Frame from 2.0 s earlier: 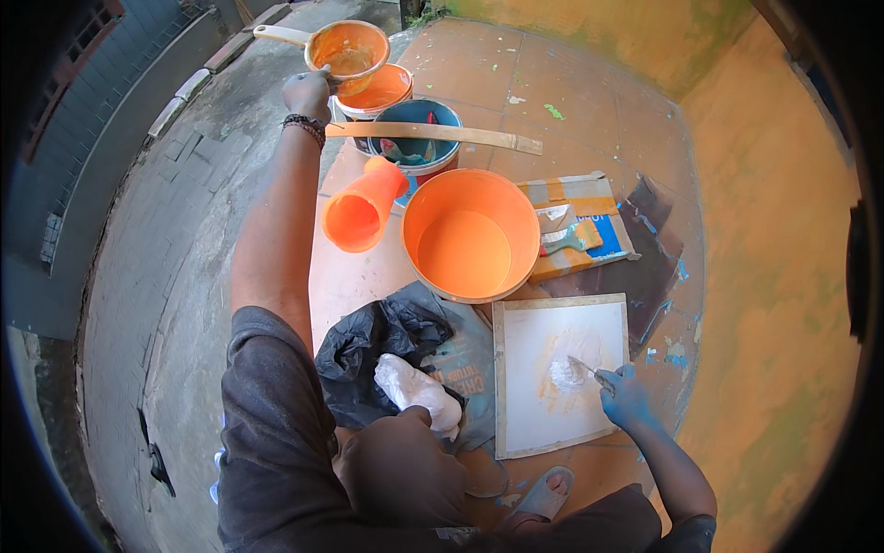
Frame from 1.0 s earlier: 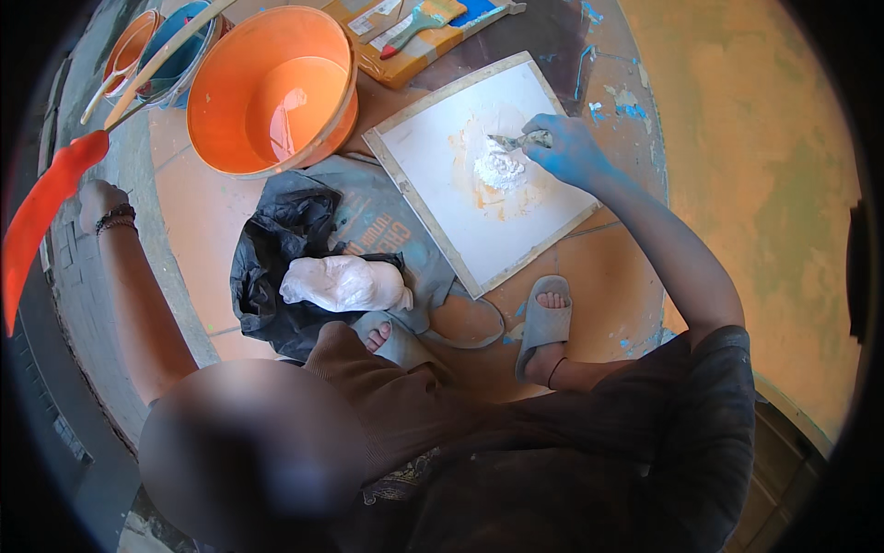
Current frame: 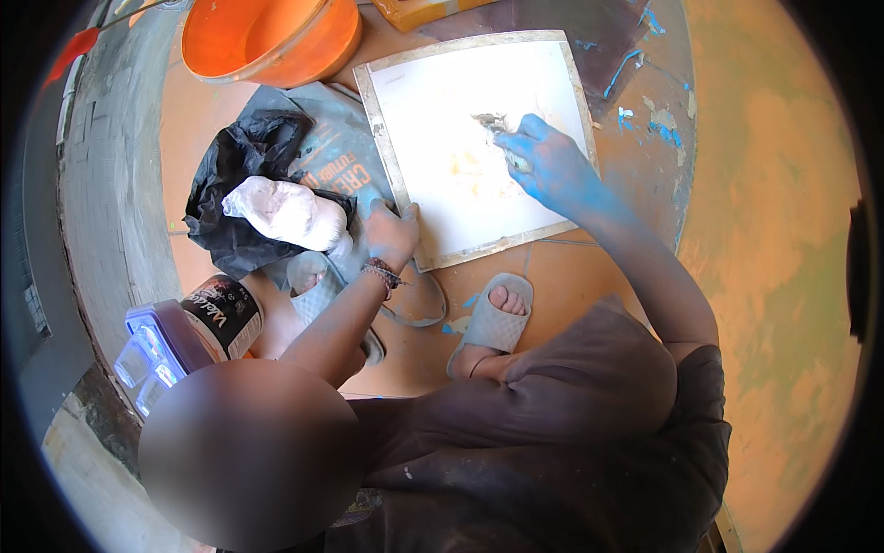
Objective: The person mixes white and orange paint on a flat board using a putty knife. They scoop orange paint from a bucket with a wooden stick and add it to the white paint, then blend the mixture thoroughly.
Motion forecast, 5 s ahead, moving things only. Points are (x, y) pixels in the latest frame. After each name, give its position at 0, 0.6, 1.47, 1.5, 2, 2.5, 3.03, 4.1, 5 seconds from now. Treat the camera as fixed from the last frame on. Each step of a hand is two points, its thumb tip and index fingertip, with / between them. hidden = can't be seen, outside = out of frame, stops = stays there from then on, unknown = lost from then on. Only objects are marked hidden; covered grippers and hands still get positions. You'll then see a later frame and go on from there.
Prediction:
metal putty knife: (503, 137) (542, 136) (541, 79) (544, 74) (550, 104) (519, 99) (534, 152) (545, 143) (555, 139)
left hand: (413, 208)/(388, 209) (413, 207)/(391, 210) (413, 210)/(394, 211) (414, 210)/(395, 212) (415, 208)/(393, 206) (415, 211)/(392, 211) (416, 207)/(396, 208) (410, 209)/(388, 210) (543, 336)/(573, 297)
right hand: (515, 163)/(502, 141) (552, 163)/(546, 138) (544, 94)/(542, 75) (546, 86)/(545, 68) (551, 119)/(549, 98) (522, 116)/(514, 95) (547, 180)/(544, 159) (560, 162)/(560, 139) (571, 150)/(572, 150)

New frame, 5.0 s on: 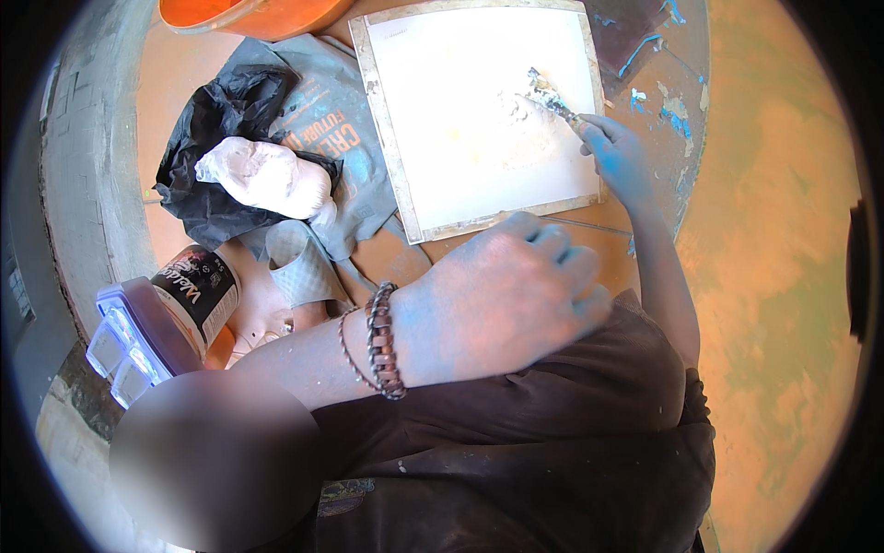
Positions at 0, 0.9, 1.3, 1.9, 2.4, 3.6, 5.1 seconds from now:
metal putty knife: (564, 112) (523, 57) (474, 58) (598, 109) (583, 84) (546, 89) (554, 142)
left hand: (549, 328)/(587, 289) (403, 192)/(371, 167) (406, 193)/(376, 175) (405, 194)/(380, 178) (405, 188)/(376, 166) (409, 189)/(379, 171) (405, 187)/(379, 172)
right hand: (582, 125)/(580, 125) (548, 42)/(549, 32) (486, 32)/(484, 24) (627, 113)/(627, 117) (608, 79)/(608, 80) (568, 85)/(570, 80) (552, 179)/(568, 157)

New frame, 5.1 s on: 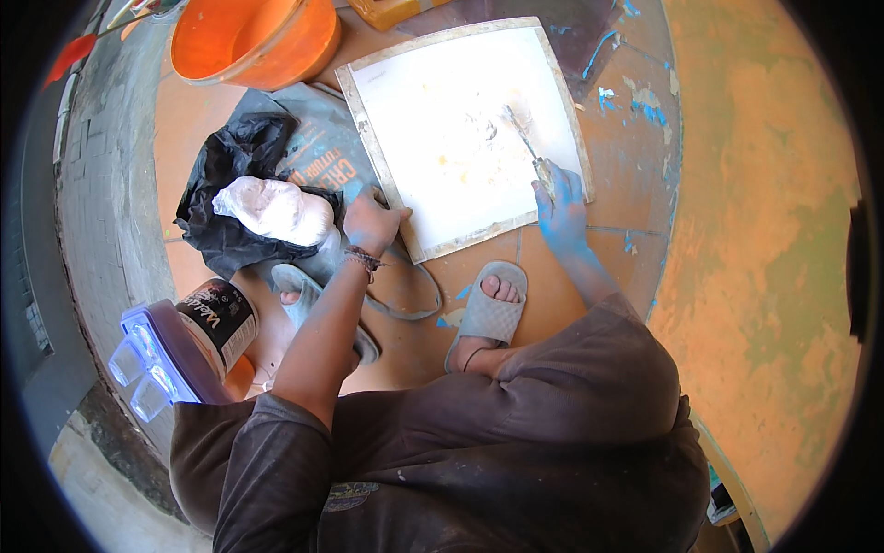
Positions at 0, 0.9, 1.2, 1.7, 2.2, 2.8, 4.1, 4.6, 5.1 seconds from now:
metal putty knife: (532, 152) (532, 163) (534, 164) (539, 150) (419, 123) (465, 143) (495, 145) (525, 156) (536, 119)
right hand: (536, 186)/(547, 163) (533, 193)/(544, 171) (536, 194)/(545, 173) (546, 182)/(556, 159) (460, 136)/(447, 125) (499, 150)/(487, 147) (539, 153)/(511, 149) (564, 170)/(543, 154) (573, 135)/(556, 114)

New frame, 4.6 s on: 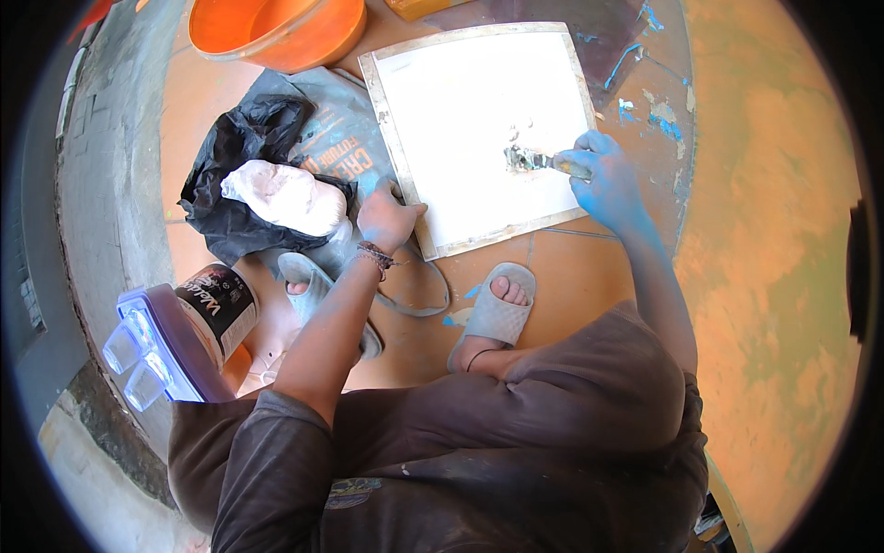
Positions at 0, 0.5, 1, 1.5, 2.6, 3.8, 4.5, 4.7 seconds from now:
metal putty knife: (547, 162) (560, 125) (542, 123) (568, 138) (551, 155) (550, 163) stops
left hand: (420, 209)/(394, 194) (420, 208)/(391, 192) (422, 210)/(396, 193) (428, 37)/(407, 38) outside outside outside unknown
right hand: (584, 179)/(565, 161) (593, 145)/(578, 122) (581, 133)/(559, 119) (586, 173)/(586, 146) (557, 193)/(565, 163) (582, 207)/(593, 183) (622, 261)/(633, 238) (651, 167)/(659, 136)

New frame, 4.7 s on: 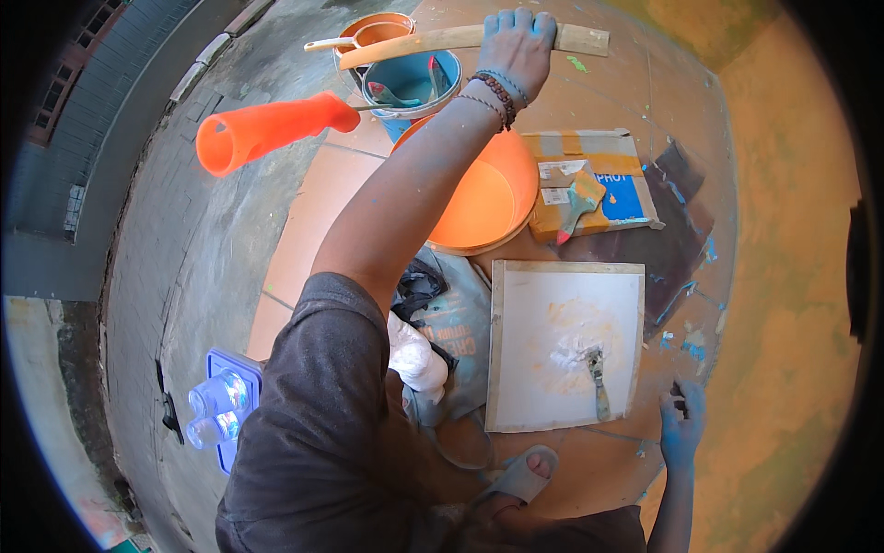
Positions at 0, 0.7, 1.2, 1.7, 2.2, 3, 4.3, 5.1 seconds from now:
long wooden stirring stick: (472, 37) (293, 294) (410, 131) (386, 155) (424, 166) (393, 168) (385, 167) (366, 162)
left hand: (541, 40)/(540, 29) (516, 140)/(538, 84) (389, 170)/(393, 178) (389, 170)/(401, 183) (392, 174)/(406, 192) (395, 174)/(407, 190) (392, 173)/(404, 188) (399, 171)/(405, 190)
right hand: (663, 399)/(675, 378) (515, 175)/(521, 157) (464, 136)/(479, 134) (431, 165)/(444, 164) (483, 177)/(497, 173) (466, 176)/(481, 170) (446, 182)/(460, 177) (438, 160)/(450, 160)

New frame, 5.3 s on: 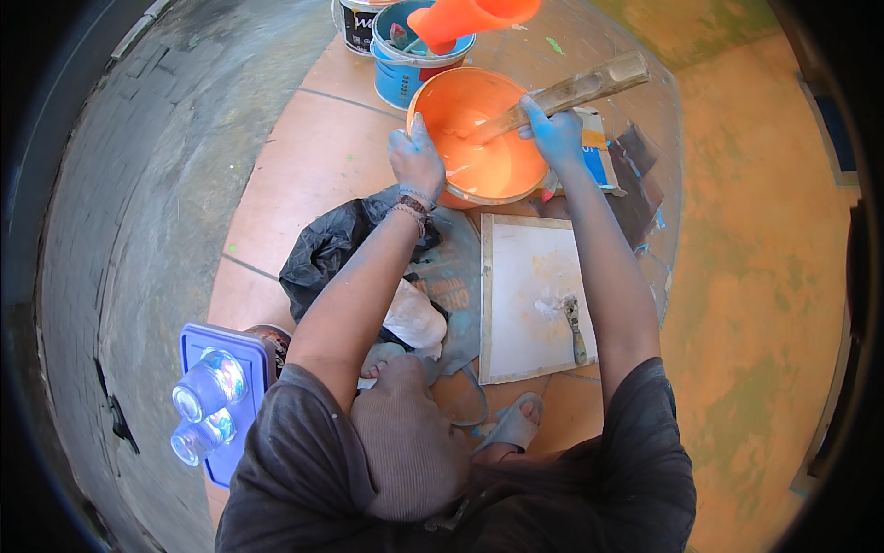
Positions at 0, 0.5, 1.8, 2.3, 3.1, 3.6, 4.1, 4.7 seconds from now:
long wooden stirring stick: (555, 101) (578, 181) (584, 193) (618, 261) (673, 367) (680, 366) stops
left hand: (418, 117)/(415, 140) (405, 118)/(410, 141) (375, 134)/(382, 157) (336, 102)/(349, 117) (620, 116)/(606, 131) (612, 141)/(599, 133) (528, 226)/(535, 221) (530, 229)/(535, 225)
right hand: (522, 102)/(526, 107) (590, 172)/(585, 170) (615, 207)/(611, 201) (652, 290)/(645, 283) (684, 365)/(684, 358) (682, 361)/(682, 353) (679, 356)/(681, 347) (679, 353)/(681, 345)

